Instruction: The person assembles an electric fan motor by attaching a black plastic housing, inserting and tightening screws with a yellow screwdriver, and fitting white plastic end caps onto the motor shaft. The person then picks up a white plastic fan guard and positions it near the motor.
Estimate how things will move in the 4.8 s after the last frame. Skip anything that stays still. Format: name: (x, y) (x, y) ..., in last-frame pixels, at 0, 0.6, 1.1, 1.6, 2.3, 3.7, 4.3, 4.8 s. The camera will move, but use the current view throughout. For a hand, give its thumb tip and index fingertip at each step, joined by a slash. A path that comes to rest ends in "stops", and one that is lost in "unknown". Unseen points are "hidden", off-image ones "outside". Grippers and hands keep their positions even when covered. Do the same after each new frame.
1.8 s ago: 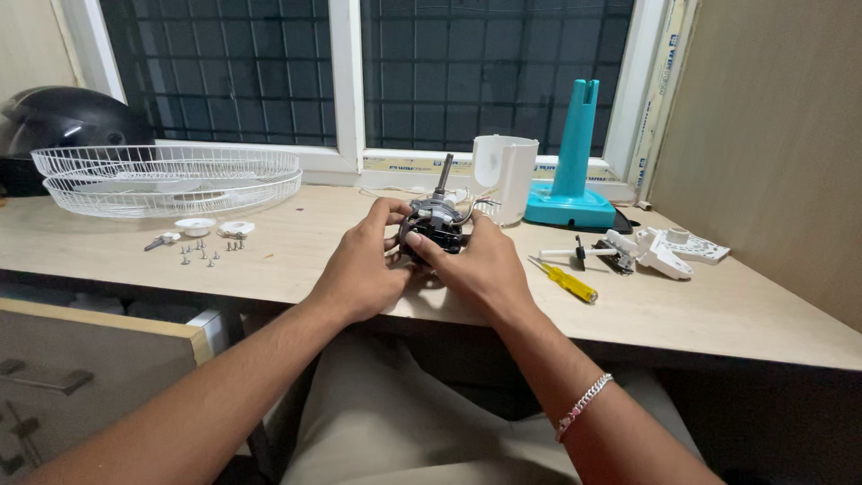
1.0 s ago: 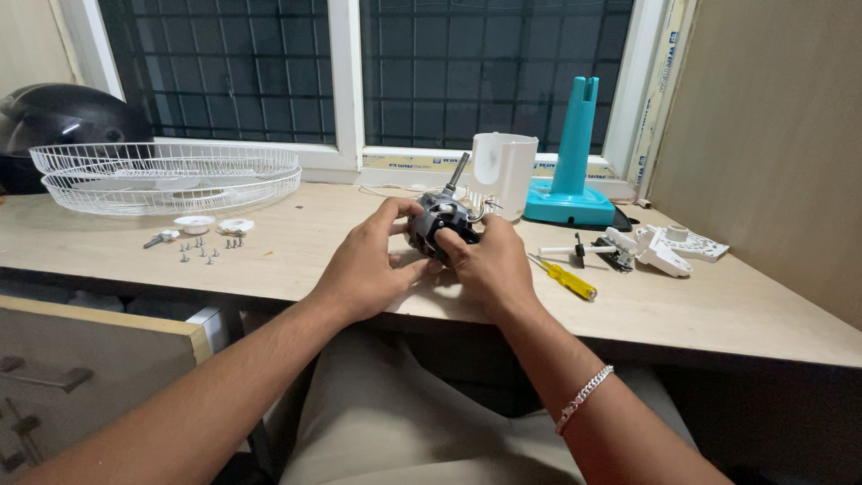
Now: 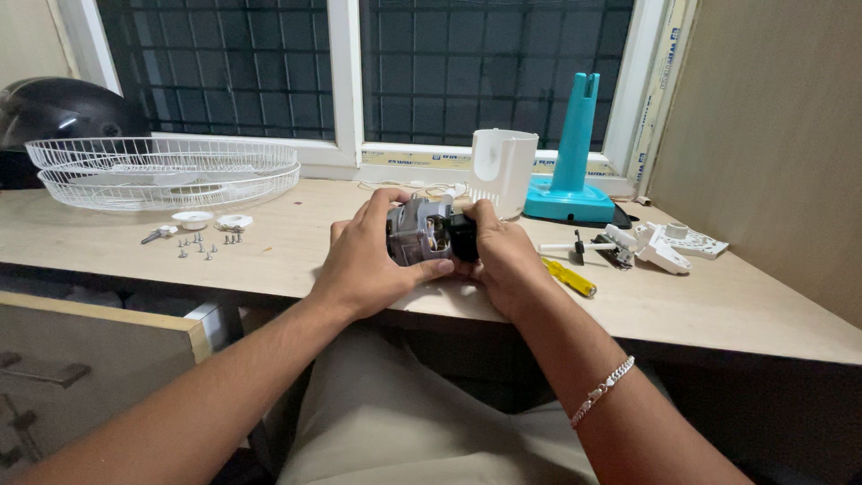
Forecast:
metal fan motor: (423, 232) (405, 226) (404, 228) (403, 229) (409, 241) (397, 226) stops
black gearbox cover with white knob shaft: (579, 247) (579, 247) (579, 247) (576, 253) (592, 214) (436, 218) (446, 206) (501, 200)
left hand: (451, 271)/(409, 198) (430, 247)/(372, 205) (426, 243)/(369, 193) (414, 245)/(380, 197) (427, 240)/(420, 220) (430, 232)/(422, 226) (436, 251)/(444, 218) (414, 241)/(412, 203)
right hand: (476, 206)/(456, 224) (475, 222)/(486, 220) (597, 238)/(610, 221) (578, 256)/(585, 247) (614, 201)/(607, 195) (453, 222)/(462, 202) (438, 244)/(452, 206) (529, 181)/(507, 204)

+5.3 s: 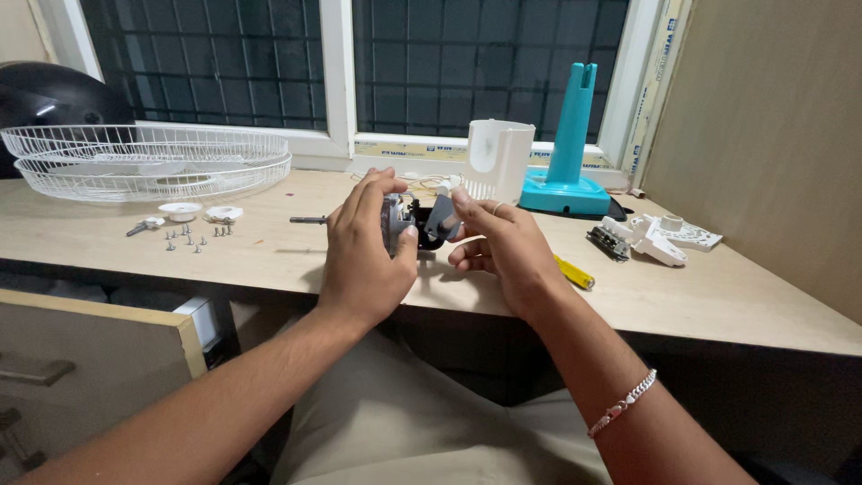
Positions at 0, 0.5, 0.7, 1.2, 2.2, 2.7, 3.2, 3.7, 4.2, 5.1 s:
black gearbox cover with white knob shaft: (442, 220) (438, 220) (437, 220) (441, 219) (438, 223) (443, 241) (443, 242) (436, 245) (435, 250) (428, 240)
left hand: (407, 233)/(401, 188) (439, 161)/(428, 172) (441, 165)/(430, 195) (446, 181)/(437, 195) (451, 205)/(437, 206) (451, 174)/(435, 205) (440, 164)/(431, 206) (443, 167)/(437, 210) (439, 164)/(433, 208) (445, 169)/(434, 206)
right hand: (459, 194)/(451, 221) (443, 216)/(453, 208) (438, 221)/(447, 209) (445, 227)/(454, 214) (454, 219)/(449, 223) (466, 236)/(462, 224) (467, 236)/(458, 232) (453, 246)/(452, 234) (449, 253)/(451, 240) (440, 230)/(455, 226)

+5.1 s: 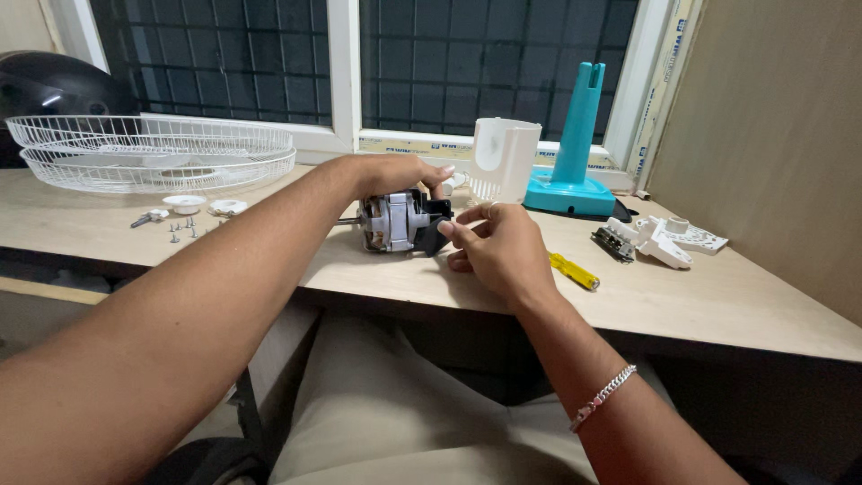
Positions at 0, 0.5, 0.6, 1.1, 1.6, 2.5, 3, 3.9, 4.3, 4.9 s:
black gearbox cover with white knob shaft: (432, 237) (433, 233) (433, 233) (434, 229) (434, 232) (435, 233) (438, 233) (451, 220) (447, 217) (442, 214)
right hand: (445, 228)/(460, 224) (416, 263)/(436, 218) (411, 261)/(435, 217) (414, 255)/(442, 217) (420, 257)/(438, 213) (421, 260)/(437, 218) (424, 261)/(440, 218) (459, 205)/(452, 219) (460, 210)/(454, 214) (438, 225)/(456, 216)

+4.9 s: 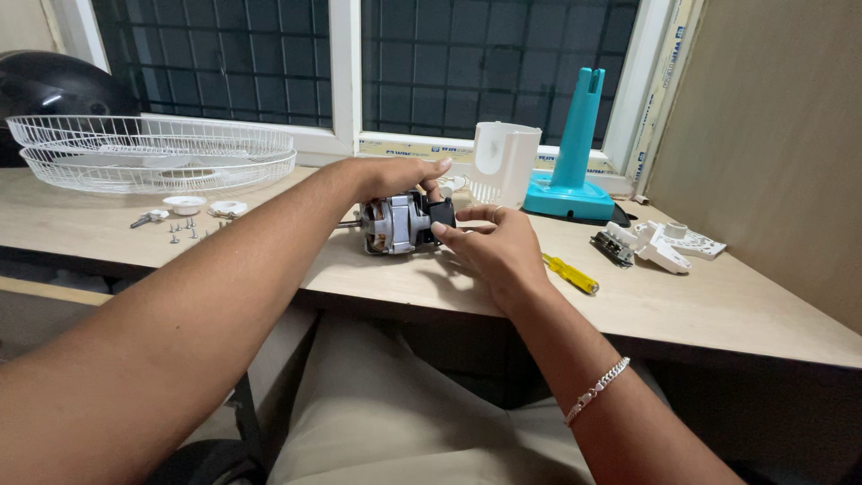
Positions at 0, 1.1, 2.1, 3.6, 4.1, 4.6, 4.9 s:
black gearbox cover with white knob shaft: (442, 218) (433, 223) (437, 224) (460, 222) stops
left hand: (444, 162)/(436, 203) (432, 204)/(428, 210) (434, 212)/(436, 215) (453, 167)/(439, 162) (237, 173)/(234, 161) (118, 225)/(133, 209) (135, 229)/(147, 222)
right hand: (438, 229)/(455, 220) (419, 249)/(442, 224) (485, 255)/(510, 225) (507, 214)/(504, 202) (330, 241)/(326, 237) (305, 261)/(309, 259) (301, 267)/(305, 265)

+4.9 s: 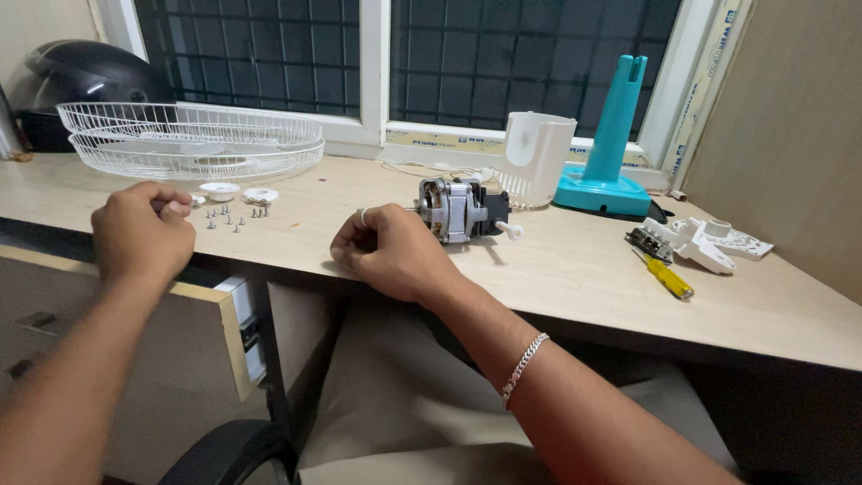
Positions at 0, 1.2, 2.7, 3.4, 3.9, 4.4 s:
metal fan motor: (455, 212) (455, 212) (455, 212) (455, 212) (455, 212) (473, 224)
small metal screw: (228, 220) (228, 220) hidden (431, 162) (534, 187) (509, 213)
left hand: (176, 214)/(188, 207) (201, 231)/(230, 217) (205, 229)/(224, 220) (440, 153)/(435, 147) (503, 141)/(499, 150) (492, 212)/(495, 205)
right hand: (337, 256)/(341, 253) (340, 257)/(340, 259) (339, 259)/(340, 260) (433, 178)/(436, 160) (535, 180)/(536, 181) (513, 215)/(515, 215)

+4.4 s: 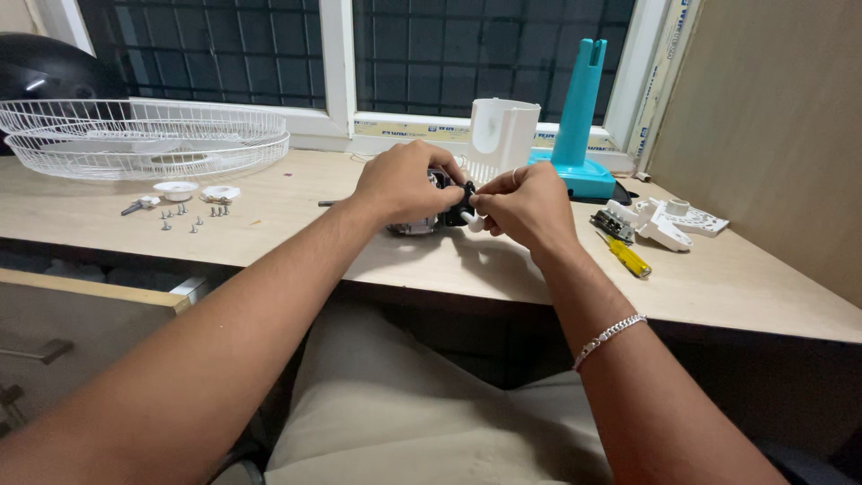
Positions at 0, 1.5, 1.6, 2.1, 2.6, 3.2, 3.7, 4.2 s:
metal fan motor: (420, 209) (385, 202) (385, 202) (385, 202) (385, 202) (385, 202) (385, 202) (422, 209)
small metal screw: (193, 228) (193, 228) (193, 228) (193, 228) (192, 221) (389, 172) (495, 160) (473, 192)
left hand: (453, 198)/(456, 190) (316, 129)/(311, 121) (233, 150)/(222, 142) (181, 227)/(171, 219) (199, 230)/(179, 219) (391, 160)/(393, 174) (452, 137)/(451, 136) (451, 197)/(455, 185)
right hand: (475, 199)/(477, 199) (379, 168)/(386, 146) (356, 192)/(357, 171) (323, 241)/(321, 225) (320, 245)/(322, 230) (393, 182)/(391, 175) (496, 157)/(500, 152) (474, 191)/(486, 190)

